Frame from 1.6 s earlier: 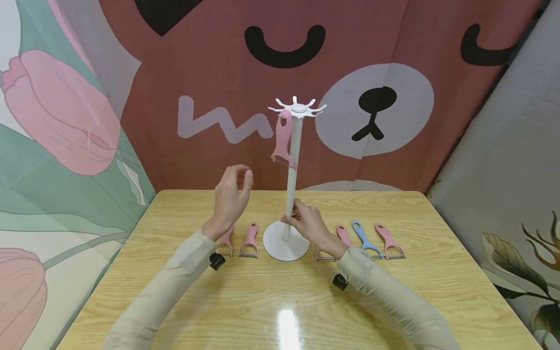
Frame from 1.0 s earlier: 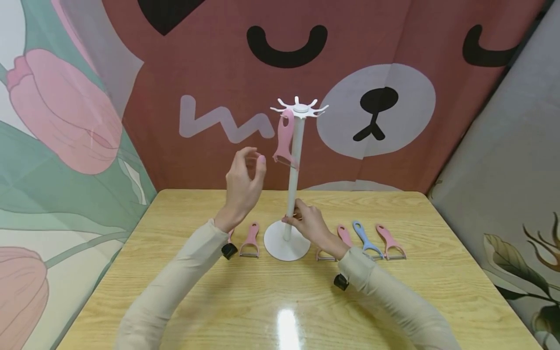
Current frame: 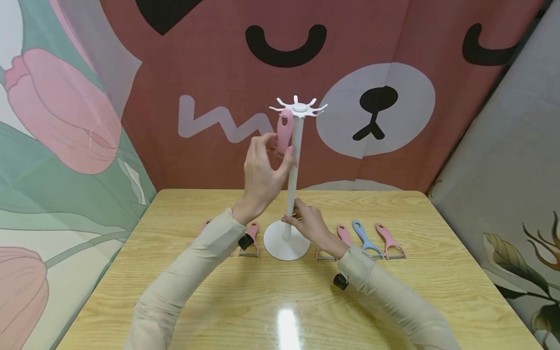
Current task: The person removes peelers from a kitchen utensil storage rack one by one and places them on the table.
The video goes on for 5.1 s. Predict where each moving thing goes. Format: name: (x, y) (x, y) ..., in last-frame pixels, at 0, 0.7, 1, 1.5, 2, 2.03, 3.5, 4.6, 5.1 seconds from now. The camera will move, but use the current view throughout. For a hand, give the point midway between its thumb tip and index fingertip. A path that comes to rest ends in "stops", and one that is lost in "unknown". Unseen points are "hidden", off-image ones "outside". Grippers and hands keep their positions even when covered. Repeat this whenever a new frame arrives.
pink peeler: (283, 140) (282, 139) (282, 140) (280, 136) (279, 137) (279, 137) (267, 147) (256, 158) (253, 160)
left hand: (286, 143) (285, 145) (286, 145) (285, 142) (285, 144) (285, 144) (272, 151) (262, 163) (259, 164)

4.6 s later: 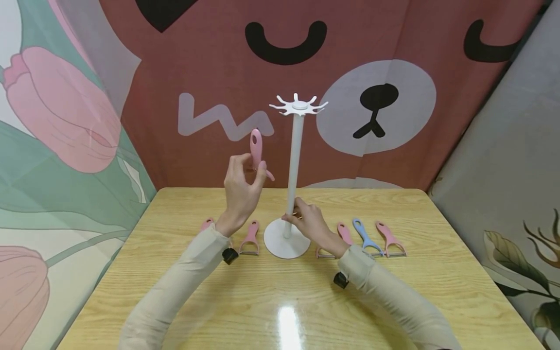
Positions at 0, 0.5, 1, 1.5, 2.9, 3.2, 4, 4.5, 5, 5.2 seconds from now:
pink peeler: (256, 157) (253, 158) (249, 162) (241, 163) (218, 174) (211, 177) (199, 180) (192, 186) (189, 197) (188, 199)
left hand: (262, 161) (259, 163) (254, 166) (247, 168) (222, 178) (214, 181) (203, 185) (196, 191) (192, 201) (191, 204)

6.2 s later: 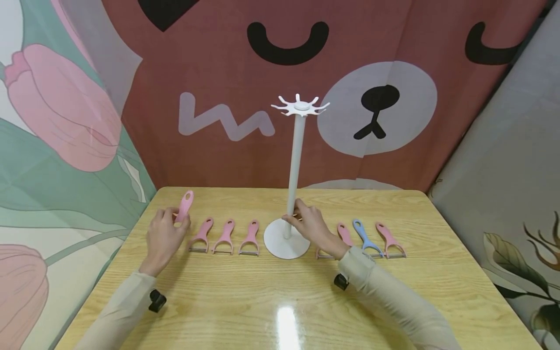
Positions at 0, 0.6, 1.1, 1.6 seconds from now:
pink peeler: (183, 211) (180, 220) (182, 228) (183, 231)
left hand: (185, 216) (181, 224) (182, 231) (183, 234)

